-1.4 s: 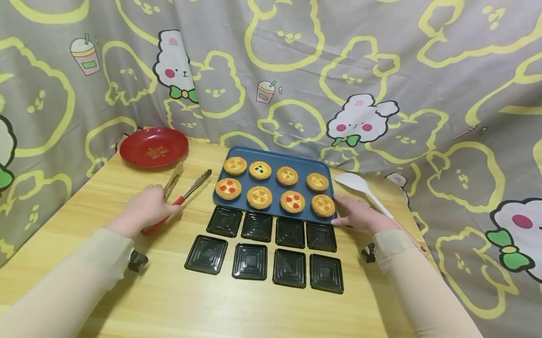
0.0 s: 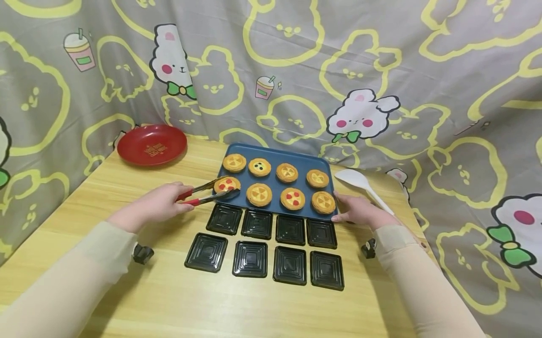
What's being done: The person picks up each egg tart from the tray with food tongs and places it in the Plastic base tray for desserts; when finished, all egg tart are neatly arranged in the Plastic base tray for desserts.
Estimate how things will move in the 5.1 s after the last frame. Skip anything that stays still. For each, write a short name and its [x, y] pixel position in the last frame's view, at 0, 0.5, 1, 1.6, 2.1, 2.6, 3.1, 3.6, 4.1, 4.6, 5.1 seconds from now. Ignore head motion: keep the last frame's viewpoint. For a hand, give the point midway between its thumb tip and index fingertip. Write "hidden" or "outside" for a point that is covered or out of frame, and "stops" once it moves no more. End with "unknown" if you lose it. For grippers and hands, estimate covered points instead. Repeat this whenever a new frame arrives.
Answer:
red-handled metal tongs: [194, 196] [183, 219] [182, 218] [221, 196] [226, 198] [226, 208] [224, 220] [249, 198] [267, 198] [267, 199] [265, 218]
egg tart with red berries: [227, 187] [224, 209] [227, 218] stops
egg tart with yellow fruit: [259, 194] [259, 194] [259, 194] [259, 194] [260, 195] [264, 207] [260, 221] stops
egg tart with red berries: [292, 198] [292, 198] [292, 198] [292, 198] [292, 198] [292, 198] [292, 198] [292, 198] [292, 198] [293, 199] [296, 219]
left hand: [192, 202] [181, 223] [183, 222] [221, 198] [228, 204] [226, 210] [225, 222] [248, 199] [265, 206] [271, 202] [267, 219]

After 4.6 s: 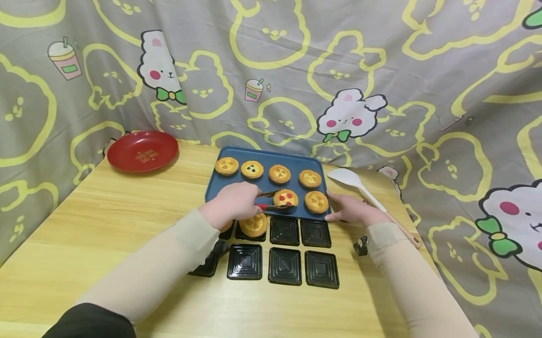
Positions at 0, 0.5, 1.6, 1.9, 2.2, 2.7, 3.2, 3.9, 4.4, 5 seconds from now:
red-handled metal tongs: [259, 201] [257, 219] [255, 224] [265, 212] [288, 201] [295, 201] [288, 208] [290, 221] [214, 167] [204, 171]
egg tart with red berries: [286, 200] [288, 219] [285, 225] stops
egg tart with yellow fruit: [316, 202] [316, 202] [316, 202] [316, 202] [316, 202] [316, 201] [316, 211] [318, 229] stops
left hand: [263, 204] [259, 220] [257, 227] [268, 213] [288, 207] [294, 209] [291, 211] [293, 222] [217, 174] [202, 181]

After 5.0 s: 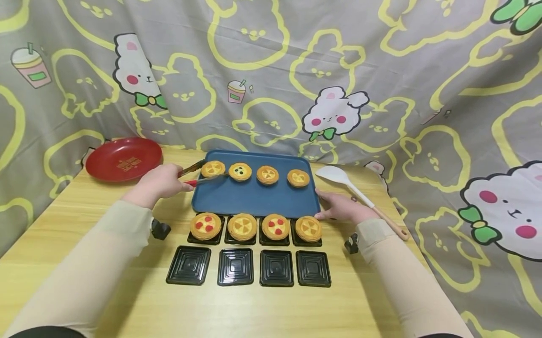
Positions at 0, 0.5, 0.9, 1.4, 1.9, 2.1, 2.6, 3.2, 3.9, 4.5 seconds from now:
red-handled metal tongs: [188, 177] [185, 176] [166, 197] [138, 275] [137, 277] [129, 257] [184, 175] [213, 176] [203, 188] [185, 261]
egg tart with yellow fruit: [213, 170] [213, 170] [206, 184] [187, 255] [185, 259] stops
egg tart with blueberries: [240, 172] [240, 172] [240, 172] [240, 172] [240, 172] [240, 172] [240, 172] [240, 172] [242, 182] [234, 263]
left hand: [187, 187] [186, 178] [166, 201] [135, 279] [133, 283] [127, 260] [183, 178] [212, 176] [202, 190] [185, 263]

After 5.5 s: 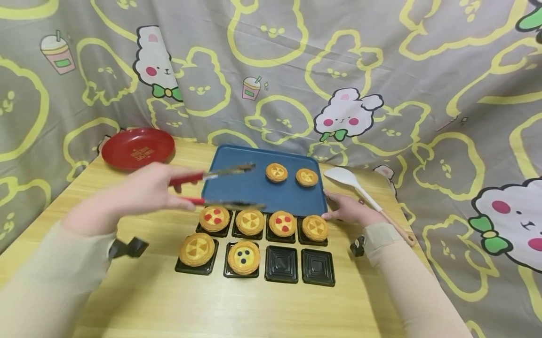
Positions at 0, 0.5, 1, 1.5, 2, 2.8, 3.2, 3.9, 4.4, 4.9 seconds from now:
red-handled metal tongs: [203, 189] [243, 169] [250, 171] [250, 176] [252, 228] [247, 248] [252, 215] [275, 172] [282, 174] [277, 180]
egg tart with yellow fruit: [276, 173] [276, 173] [276, 171] [280, 176] [291, 238] [284, 260] stops
left hand: [202, 191] [239, 172] [248, 175] [248, 181] [247, 236] [241, 256] [248, 221] [274, 173] [280, 176] [276, 185]

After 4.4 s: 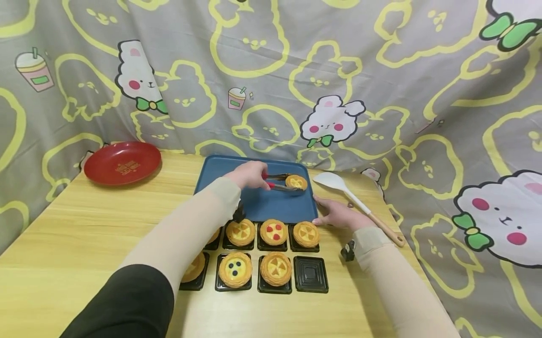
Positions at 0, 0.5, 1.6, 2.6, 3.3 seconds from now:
red-handled metal tongs: [270, 181] [265, 188] [278, 244] [219, 189] [138, 215]
egg tart with yellow fruit: [296, 183] [299, 191] [315, 270] stops
left hand: [268, 183] [264, 192] [278, 246] [217, 193] [133, 218]

